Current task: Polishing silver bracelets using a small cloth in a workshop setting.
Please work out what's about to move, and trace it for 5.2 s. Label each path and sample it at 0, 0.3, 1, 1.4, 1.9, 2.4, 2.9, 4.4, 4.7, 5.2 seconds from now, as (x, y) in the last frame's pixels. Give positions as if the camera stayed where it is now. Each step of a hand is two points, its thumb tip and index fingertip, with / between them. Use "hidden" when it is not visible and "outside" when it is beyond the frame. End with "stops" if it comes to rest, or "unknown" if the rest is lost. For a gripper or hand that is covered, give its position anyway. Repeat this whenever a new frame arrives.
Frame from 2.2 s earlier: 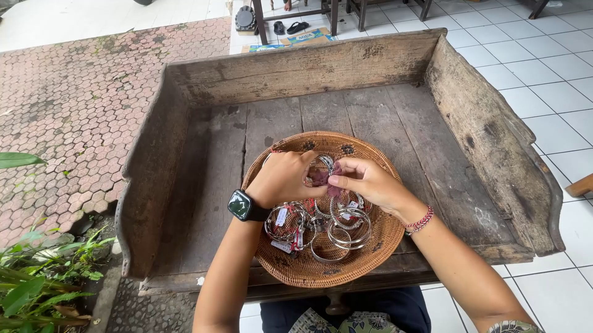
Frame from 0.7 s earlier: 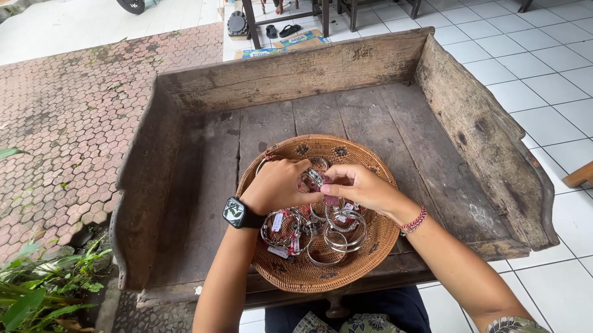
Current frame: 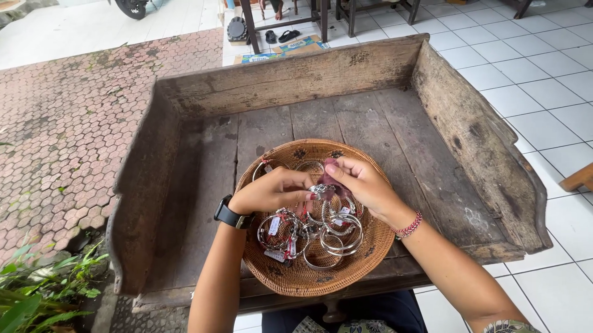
small maroon polishing cloth: (331, 173) (330, 171) (338, 164) (325, 165) (322, 164) (323, 183) (324, 183) stops
ornate silver bracelet: (321, 191) (319, 187) (319, 179) (317, 181) (318, 175) (313, 181) stops
left hand: (312, 198)/(314, 204) (314, 193)/(315, 194) (314, 187)/(319, 186) (315, 186)/(320, 184) (312, 179)/(316, 178) (313, 187)/(317, 184) (312, 183)/(308, 185) stops
right hand: (327, 165)/(326, 178) (339, 153)/(325, 159) (340, 156)/(332, 149) (327, 164)/(317, 157) (345, 152)/(328, 159) (317, 182)/(315, 178) (320, 183)/(316, 178) (323, 180)/(322, 182) (327, 180)/(323, 181) (324, 179)/(321, 186)

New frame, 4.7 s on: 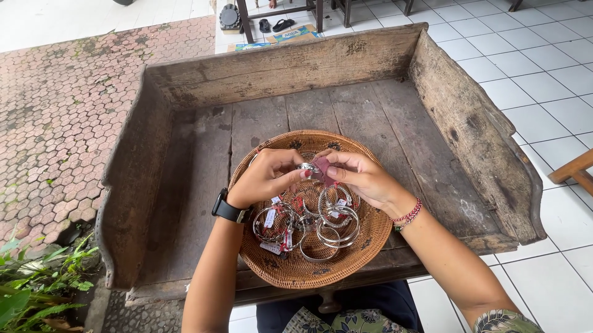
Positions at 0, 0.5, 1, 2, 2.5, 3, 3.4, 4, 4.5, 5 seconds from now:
small maroon polishing cloth: (323, 170) (325, 171) (322, 172) (322, 175) (325, 177) (328, 173) (327, 165) (325, 148) (334, 148) (325, 154)
right hand: (325, 171)/(321, 173) (322, 171)/(318, 177) (323, 171)/(322, 181) (319, 183)/(322, 182) (322, 181)/(322, 184) (323, 167)/(326, 183) (324, 158)/(321, 166) (329, 157)/(321, 150) (337, 142)/(327, 139) (324, 160)/(319, 156)

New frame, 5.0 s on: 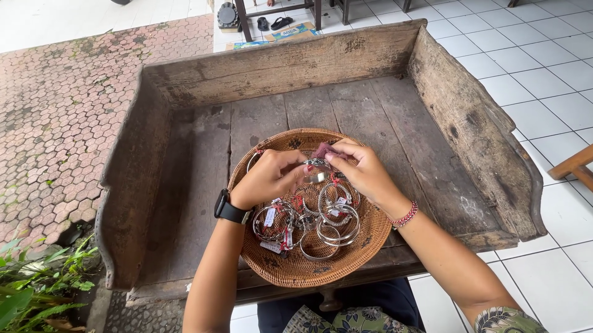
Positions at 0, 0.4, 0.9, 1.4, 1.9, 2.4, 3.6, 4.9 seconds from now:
small maroon polishing cloth: (324, 152) (322, 154) (325, 159) (330, 159) (327, 161) stops
left hand: (307, 168)/(309, 176) (305, 163)/(307, 170) (315, 183)/(308, 179) (317, 194)/(317, 158) (317, 194)/(318, 160) (319, 197)/(313, 164) (316, 196)/(313, 159) (319, 198)/(317, 160)
right hand: (323, 157)/(318, 153) (322, 164)/(321, 153) (326, 161)/(327, 159) (327, 165)/(331, 164) (325, 166)/(324, 166) (325, 169)/(323, 170) (321, 156)/(322, 160) (326, 173)/(331, 171)

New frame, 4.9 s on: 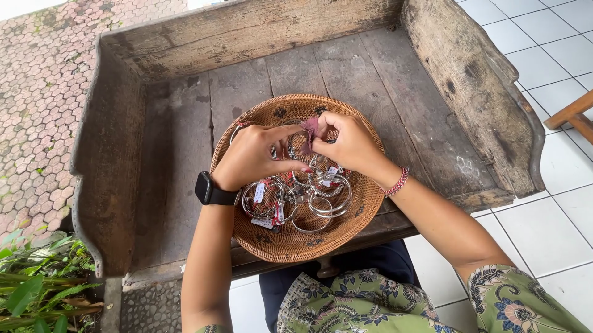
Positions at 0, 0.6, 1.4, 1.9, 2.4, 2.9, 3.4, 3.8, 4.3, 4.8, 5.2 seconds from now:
small maroon polishing cloth: (310, 131) (308, 132) (311, 138) (311, 136) (309, 136) (309, 138) (311, 139) (309, 140) (308, 137) (310, 141) (327, 101)
ornate silver bracelet: (302, 148) (303, 150) (306, 154) (307, 155) (307, 154) (309, 154) (309, 154) (310, 153) (310, 153) (309, 152) (299, 129)
left hand: (307, 170)/(302, 129) (308, 172)/(304, 129) (307, 176)/(306, 135) (308, 178)/(305, 138) (307, 174)/(302, 136) (308, 174)/(303, 136) (308, 173)/(303, 133) (307, 173)/(301, 133) (310, 172)/(303, 134) (309, 170)/(300, 131) (301, 152)/(290, 105)
right hand: (313, 142)/(319, 139) (308, 141)/(319, 141) (315, 146)/(323, 143) (314, 146)/(323, 144) (309, 147)/(317, 144) (311, 146)/(318, 143) (310, 143)/(317, 141) (311, 142)/(318, 142) (307, 144)/(315, 141) (306, 136)/(314, 141) (342, 97)/(331, 101)

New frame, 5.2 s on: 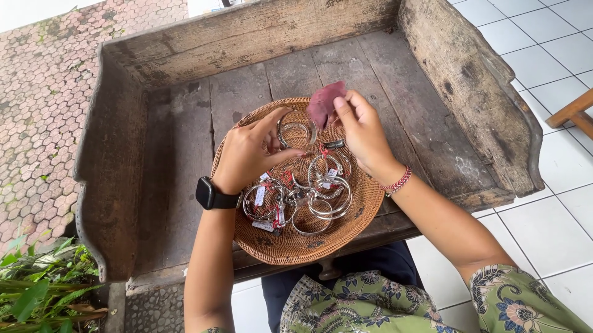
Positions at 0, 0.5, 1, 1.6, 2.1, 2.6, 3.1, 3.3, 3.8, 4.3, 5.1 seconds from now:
small maroon polishing cloth: (324, 104) (323, 116) (310, 124) (314, 141) (313, 140) (313, 141) (314, 142) (313, 141) (313, 128) (315, 138) (311, 126)
ornate silver bracelet: (296, 132) (296, 123) (297, 126) (305, 142) (303, 144) (304, 144) (303, 144) (303, 145) (302, 140) (303, 142) (281, 130)
left hand: (299, 154)/(287, 108) (295, 144)/(288, 100) (298, 147)/(293, 106) (308, 163)/(304, 121) (306, 161)/(304, 128) (308, 162)/(307, 125) (308, 162)/(310, 128) (308, 163)/(310, 127) (306, 156)/(309, 121) (307, 160)/(308, 123) (302, 147)/(286, 107)
right hand: (338, 99)/(328, 103) (332, 113)/(319, 106) (308, 128)/(299, 122) (306, 132)/(313, 151) (307, 143)/(311, 139) (312, 139)/(310, 140) (312, 138)/(310, 138) (308, 137)/(313, 140) (306, 147)/(304, 129) (311, 131)/(309, 138) (311, 121)/(303, 121)

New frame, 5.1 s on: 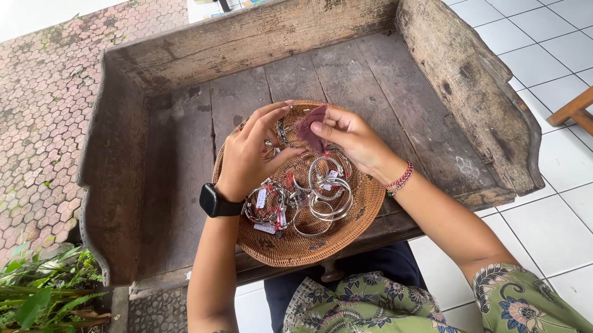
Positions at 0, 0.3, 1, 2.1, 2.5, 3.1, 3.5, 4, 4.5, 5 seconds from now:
small maroon polishing cloth: (311, 128) (309, 131) (310, 144) (317, 119) (319, 130) (321, 132) (317, 140) (314, 130) (314, 135) (305, 143)
ornate silver bracelet: (282, 132) (282, 132) (292, 142) (292, 134) (294, 134) (298, 138) (295, 139) (287, 132) (286, 130) (291, 132)
left hand: (302, 148)/(286, 110) (302, 150)/(291, 111) (308, 166)/(301, 106) (297, 151)/(296, 106) (295, 153)/(303, 109) (298, 158)/(307, 115) (294, 161)/(300, 116) (289, 157)/(286, 113) (289, 152)/(287, 108) (291, 157)/(291, 108)
right hand: (311, 123)/(303, 123) (306, 128)/(303, 124) (306, 141)/(299, 147) (327, 102)/(315, 112) (320, 119)/(312, 117) (314, 127)/(309, 120) (318, 120)/(312, 115) (330, 132)/(316, 114) (322, 132)/(315, 121) (305, 142)/(303, 131)

